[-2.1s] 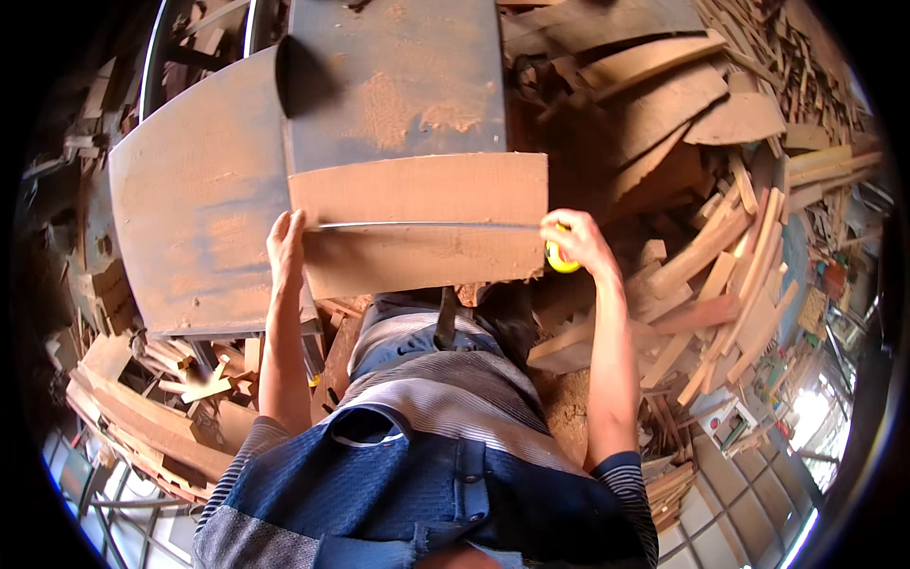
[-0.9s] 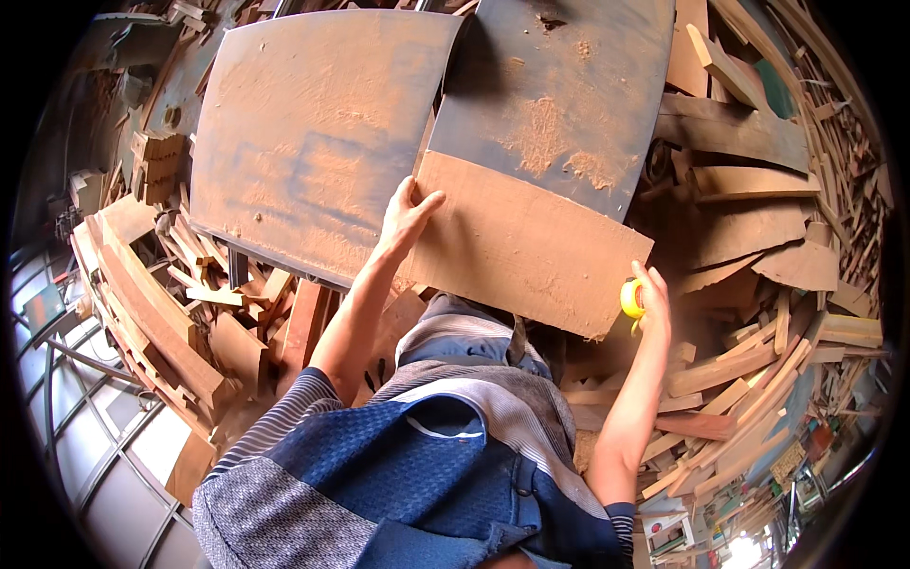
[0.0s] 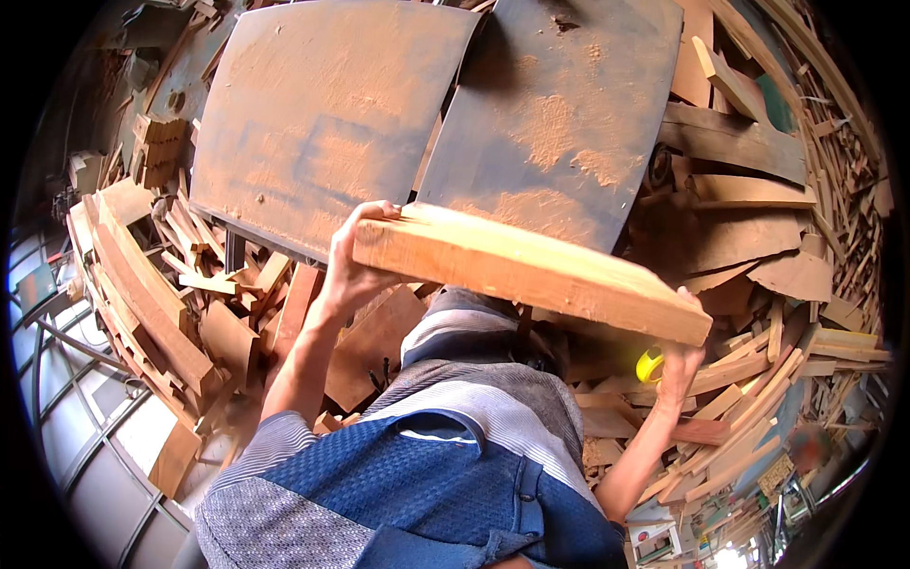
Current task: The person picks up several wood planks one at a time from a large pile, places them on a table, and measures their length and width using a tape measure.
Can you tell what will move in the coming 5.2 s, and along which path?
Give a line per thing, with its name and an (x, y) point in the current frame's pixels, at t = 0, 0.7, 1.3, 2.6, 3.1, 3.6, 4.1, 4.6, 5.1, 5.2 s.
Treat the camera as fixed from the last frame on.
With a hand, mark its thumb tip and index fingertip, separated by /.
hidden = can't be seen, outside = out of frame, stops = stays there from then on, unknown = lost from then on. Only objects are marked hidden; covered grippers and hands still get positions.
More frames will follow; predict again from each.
yellow tape measure: (650, 366) (579, 398) (660, 373) (632, 403) (628, 399) (558, 403) (514, 406) (460, 419) (366, 382) (363, 396)
wide thick pale plank: (529, 270) (526, 267) (536, 272) (520, 230) (534, 239) (590, 232) (590, 250) (543, 497) (383, 527) (358, 517)
left hand: (424, 274)/(396, 213) (420, 281)/(393, 253) (411, 264)/(390, 226) (397, 233)/(376, 188) (397, 260)/(390, 193) (521, 257)/(557, 188) (526, 224)/(566, 194) (531, 455)/(566, 458) (387, 544)/(394, 535) (367, 518)/(385, 506)
right hand: (665, 324)/(687, 293) (579, 383)/(575, 381) (674, 370)/(678, 351) (626, 391)/(652, 382) (620, 389)/(647, 377) (566, 397)/(581, 392) (528, 408)/(527, 392) (466, 423)/(475, 414) (377, 392)/(380, 391) (378, 407)/(379, 405)

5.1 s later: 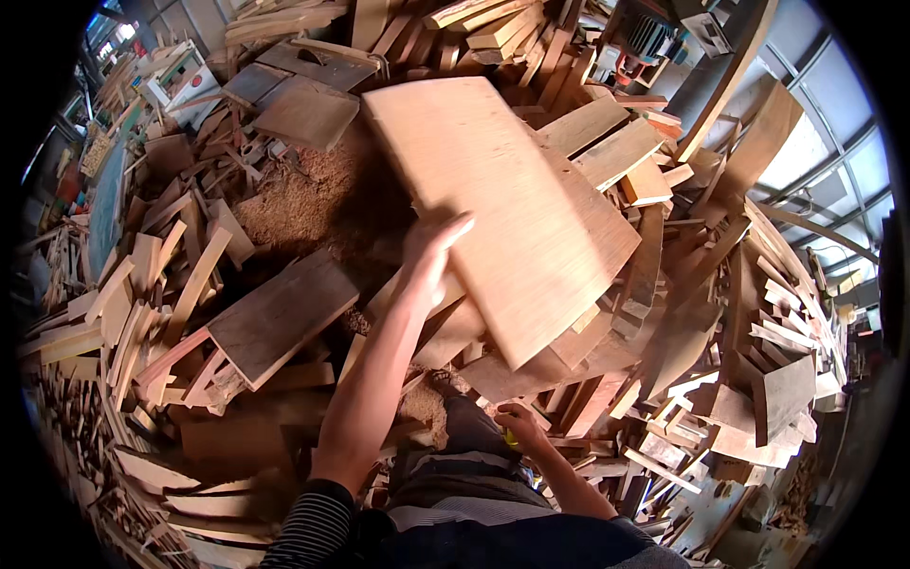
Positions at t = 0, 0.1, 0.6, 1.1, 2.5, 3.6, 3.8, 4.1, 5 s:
yellow tape measure: (509, 437) (510, 434) (401, 432) hidden (456, 393) (444, 387) (438, 381) (430, 380) (431, 378)
wide thick pale plank: (486, 213) (522, 195) stops
left hand: (470, 217)/(461, 221) (514, 257)/(485, 244) (375, 433)/(376, 437) (340, 481)/(346, 472) (348, 519)/(339, 522) (349, 518)/(345, 519) (344, 516)/(342, 519) stops
right hand: (498, 422)/(495, 414) (494, 422)/(496, 406) (387, 425)/(384, 415) (333, 495)/(324, 468) (464, 394)/(469, 398) (429, 393)/(440, 391) (435, 389)/(447, 382) (440, 383)/(452, 376) (439, 380)/(451, 373)

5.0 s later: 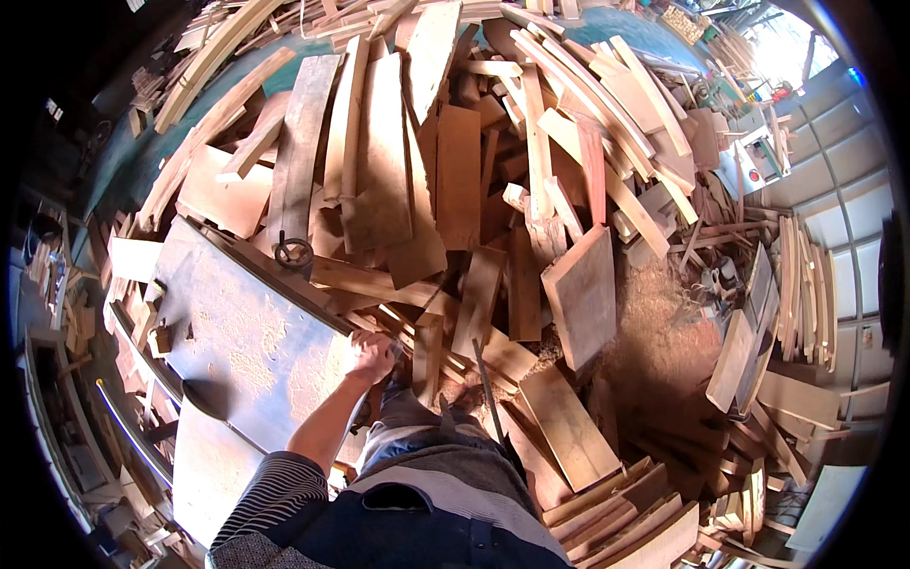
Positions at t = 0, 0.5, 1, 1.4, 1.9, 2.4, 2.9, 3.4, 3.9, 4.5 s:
yellow tape measure: (510, 452) (513, 450) (512, 460) (510, 504) (506, 503) (492, 487) (487, 497) (500, 471) (502, 479) (507, 436)
brown rectangular plank: (458, 176) (458, 176) (458, 176) (458, 176) (458, 176) (458, 176) (456, 221) (463, 205) (476, 247) (494, 317)
left hand: (388, 350)/(386, 347) (389, 350)/(388, 346) (391, 349)/(390, 344) (380, 346)/(378, 343) (427, 355)/(419, 351) (452, 281)/(450, 287) (437, 242)/(433, 237) (438, 237)/(430, 237) (464, 318)/(444, 318) (455, 384)/(440, 389)
right hand: (511, 463)/(511, 469) (513, 460)/(512, 466) (509, 470)/(507, 473) (510, 481)/(504, 484) (508, 484)/(503, 484) (498, 472)/(491, 476) (494, 487)/(493, 487) (497, 471)/(492, 470) (512, 465)/(508, 472) (511, 414)/(506, 422)

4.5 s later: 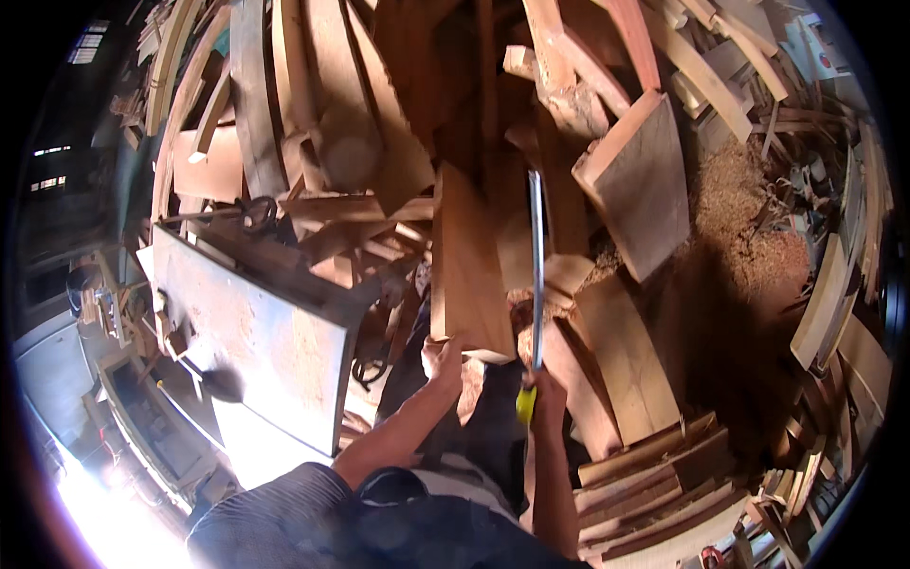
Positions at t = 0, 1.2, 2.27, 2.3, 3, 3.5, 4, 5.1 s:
yellow tape measure: (526, 405) (495, 395) (489, 451) (489, 450) (472, 462) (488, 437) (514, 472) (525, 483)
brown rectangular plank: (466, 270) (468, 302) (485, 319) (487, 319) (484, 317) (516, 361) (536, 395) (534, 428)
left hand: (464, 333)/(451, 337) (462, 396)/(466, 393) (459, 378)/(464, 381) (459, 378)/(465, 380) (451, 350)/(454, 349) (493, 382)/(500, 386) (513, 439)/(509, 445) (399, 358)/(399, 347)
right hand: (535, 376)/(527, 385) (497, 371)/(495, 374) (492, 425)/(484, 430) (491, 424)/(483, 428) (489, 440)/(486, 431) (522, 407)/(505, 397) (546, 442)/(538, 440) (528, 459)/(541, 461)

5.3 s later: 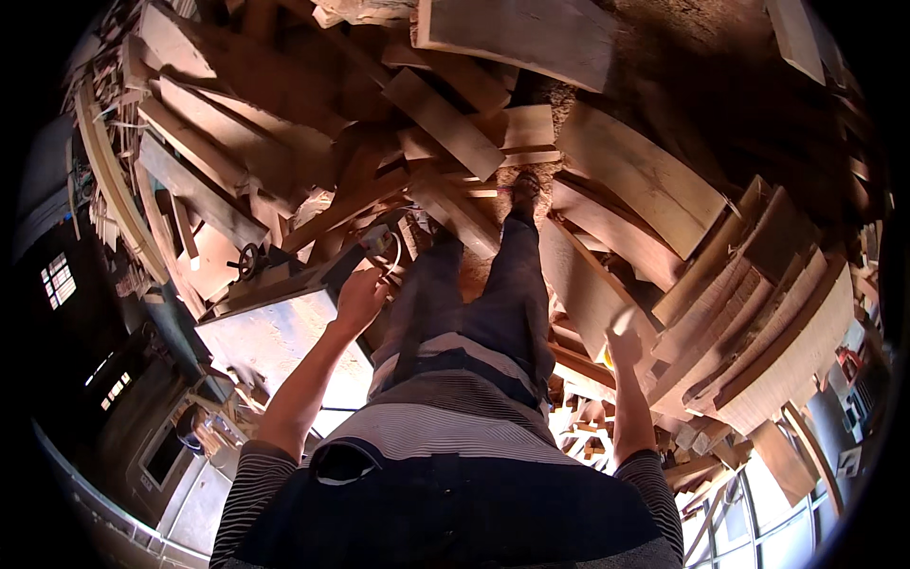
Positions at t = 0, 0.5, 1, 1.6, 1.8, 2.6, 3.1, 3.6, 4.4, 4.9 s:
yellow tape measure: (609, 353) (581, 321) (570, 323) (576, 319) (569, 322) (561, 332) (556, 319) (560, 310) (561, 316) (553, 321)
short narrow wood block: (455, 211) (455, 211) (450, 208) (456, 210) (468, 225) (465, 240) (438, 163) (437, 116) stops
left hand: (385, 286)/(380, 277) (427, 261)/(415, 242) (436, 189)/(418, 190) (455, 196)/(430, 203) (476, 218)/(446, 212) (469, 250)/(439, 234) (403, 150)/(366, 138) (425, 227)/(406, 219) (361, 197)/(356, 204) (339, 200)/(343, 203)
right hand: (604, 332)/(631, 324) (578, 283)/(582, 279) (561, 290)/(563, 291) (569, 290)/(570, 289) (562, 291)/(564, 292) (554, 296)/(555, 301) (549, 283)/(550, 289) (547, 276)/(551, 281) (554, 283)/(556, 291) (546, 286)/(548, 292)

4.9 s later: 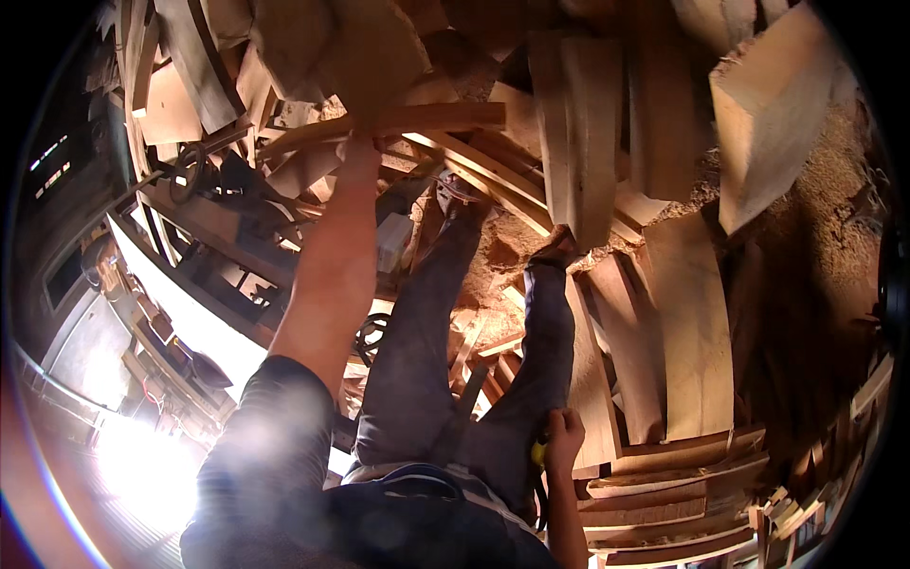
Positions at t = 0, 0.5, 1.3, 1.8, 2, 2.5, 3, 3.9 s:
yellow tape measure: (539, 452) (569, 426) (569, 463) (675, 306) (665, 333) (548, 403) (577, 379) hidden
medium flat brown plank: (384, 124) (464, 206) (554, 298) (599, 170) (597, 153) stops
long narrow pale plank: (306, 168) (306, 168) (306, 168) (306, 168) (306, 168) (345, 135) (289, 192) (461, 390)
left hand: (366, 117)/(369, 122) (461, 212)/(459, 214) (517, 287)/(518, 290) (468, 170)/(470, 175) (404, 122)/(414, 127) (369, 96)/(383, 97) (439, 122)/(454, 126) (528, 308)/(568, 313)
right hand: (554, 412)/(550, 418) (599, 389)/(582, 384) (593, 429)/(594, 426) (688, 245)/(702, 226) (690, 281)/(702, 268) (557, 364)/(562, 356) (599, 330)/(603, 320) (628, 507)/(672, 488)

